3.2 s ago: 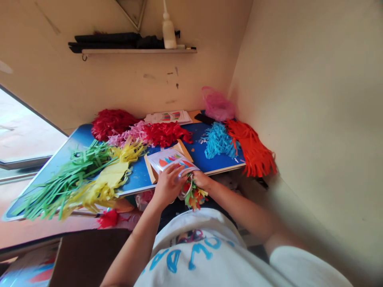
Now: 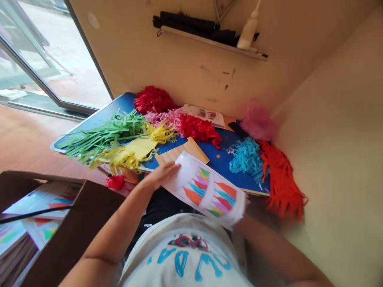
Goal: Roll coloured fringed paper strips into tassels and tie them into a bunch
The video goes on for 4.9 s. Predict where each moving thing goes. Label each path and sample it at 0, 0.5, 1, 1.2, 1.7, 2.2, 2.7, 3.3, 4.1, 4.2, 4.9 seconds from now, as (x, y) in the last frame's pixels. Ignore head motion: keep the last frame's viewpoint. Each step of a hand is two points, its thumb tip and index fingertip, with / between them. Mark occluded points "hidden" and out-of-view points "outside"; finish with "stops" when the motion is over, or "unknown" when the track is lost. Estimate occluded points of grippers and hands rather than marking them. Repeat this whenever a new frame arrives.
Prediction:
white packaging pouch printed with colourful tassels: (205, 190) (199, 183) (228, 176) (201, 195) (204, 194) (200, 189) (199, 188) (202, 190) stops
bunch of multicoloured paper tassels: hidden hidden (231, 165) (211, 181) (208, 179) (205, 179) (202, 178) (206, 177) stops
left hand: (180, 164)/(179, 164) (173, 171)/(174, 170) (192, 197)/(188, 175) (198, 190)/(194, 182) (192, 179)/(193, 178) (188, 178)/(181, 165) (185, 173)/(184, 171) (187, 173)/(190, 169) (187, 173)/(188, 162) stops
right hand: (229, 181)/(229, 179) (235, 189)/(234, 183) (232, 190)/(244, 170) (219, 204)/(221, 183) (223, 185)/(226, 175) (219, 181)/(222, 173) (219, 182)/(219, 175) (221, 182)/(221, 172) (219, 171)/(216, 167) stops

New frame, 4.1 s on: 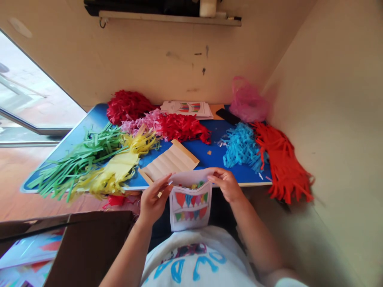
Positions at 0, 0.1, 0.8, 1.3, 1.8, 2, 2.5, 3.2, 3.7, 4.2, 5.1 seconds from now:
white packaging pouch printed with colourful tassels: (190, 203) (190, 203) (190, 203) (190, 205) (191, 202) (190, 202) (190, 202) (190, 207) (195, 211) (194, 212) (176, 222)
bunch of multicoloured paper tassels: (194, 186) (194, 187) (195, 187) (195, 189) (196, 187) (194, 187) (195, 187) (193, 196) hidden hidden hidden
left hand: (171, 188)/(170, 175) (171, 188)/(171, 175) (170, 190)/(169, 178) (170, 192)/(171, 183) (173, 186)/(169, 171) (172, 185)/(170, 178) (173, 184)/(174, 179) (171, 198)/(173, 196) (177, 214)/(185, 201) (179, 214)/(184, 200) (176, 221)/(177, 208)
right hand: (207, 177)/(205, 172) (206, 177)/(206, 173) (206, 179)/(205, 173) (211, 180)/(210, 174) (204, 176)/(203, 171) (210, 180)/(213, 172) (209, 185)/(207, 178) (218, 190)/(212, 189) (212, 207)/(209, 194) (210, 205)/(210, 198) (193, 209)/(186, 205)

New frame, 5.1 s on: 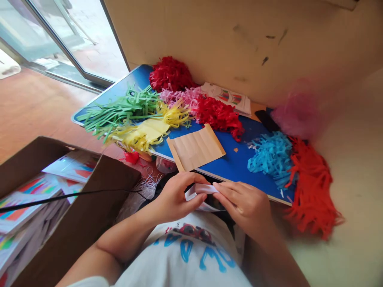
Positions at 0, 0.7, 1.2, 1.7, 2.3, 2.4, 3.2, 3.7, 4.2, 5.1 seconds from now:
white packaging pouch printed with colourful tassels: (202, 197) (213, 205) (210, 197) (216, 202) (215, 204) (212, 204) (217, 208) (221, 209) (222, 210) (214, 200)
left hand: (204, 196)/(208, 185) (231, 199)/(216, 183) (227, 191)/(225, 171) (232, 192)/(248, 189) (226, 197)/(242, 197) (230, 201)/(240, 200) (235, 210)/(240, 206) (230, 215)/(238, 210) (224, 214)/(235, 210) (222, 198)/(227, 192)
right hand: (220, 192)/(214, 186) (223, 187)/(216, 187) (232, 196)/(236, 177) (230, 198)/(240, 178) (229, 203)/(235, 184) (226, 205)/(232, 186) (230, 212)/(232, 198) (230, 217)/(232, 201) (235, 216)/(235, 202) (234, 199)/(233, 193)

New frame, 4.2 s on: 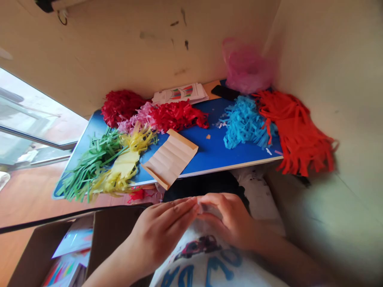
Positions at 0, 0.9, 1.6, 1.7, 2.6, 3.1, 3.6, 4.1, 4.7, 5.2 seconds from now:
white packaging pouch printed with colourful tassels: (205, 210) (197, 202) (194, 204) (194, 202) (192, 190) (193, 185) stops
brown paper sheet with folded edges: (171, 159) (171, 159) (171, 159) (171, 159) (167, 149) (166, 147) (169, 124) (169, 131) (172, 148) (173, 152)
left hand: (188, 222)/(199, 210) (186, 204)/(189, 196) (176, 205)/(179, 197) (173, 203)/(177, 197) (172, 162)/(166, 151) (140, 138)/(142, 139) (124, 147)/(120, 144) (144, 143)/(147, 142) (160, 142)/(167, 142) (166, 144)/(171, 146)
right hand: (201, 217)/(197, 202) (201, 198)/(197, 192) (205, 193)/(202, 190) (206, 191)/(204, 189) (182, 139)/(182, 134) (174, 138)/(173, 133) (192, 108)/(196, 106) (197, 118)/(204, 111) (170, 136)/(166, 137) (173, 142)/(172, 144)

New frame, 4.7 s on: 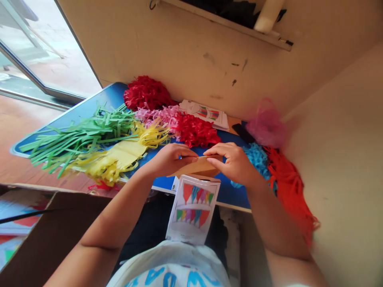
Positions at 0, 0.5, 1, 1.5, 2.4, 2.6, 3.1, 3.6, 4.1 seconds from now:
brown paper sheet with folded edges: (196, 167) (195, 171) (197, 173) (193, 173) (199, 174) (201, 174) (204, 172) (206, 158) (234, 147)
left hand: (198, 160)/(200, 162) (202, 164)/(202, 166) (205, 165)/(202, 172) (203, 162)/(198, 169) (205, 168)/(205, 168) (203, 169)/(205, 168) (211, 180)/(211, 175) (204, 170)/(208, 159) (202, 185)/(201, 177)
right hand: (208, 159)/(204, 158) (207, 165)/(207, 166) (207, 164)/(205, 165) (210, 176)/(202, 173) (219, 173)/(237, 143) (221, 178)/(241, 146) (222, 181)/(244, 159) (248, 161)/(275, 148) (254, 155)/(281, 146)

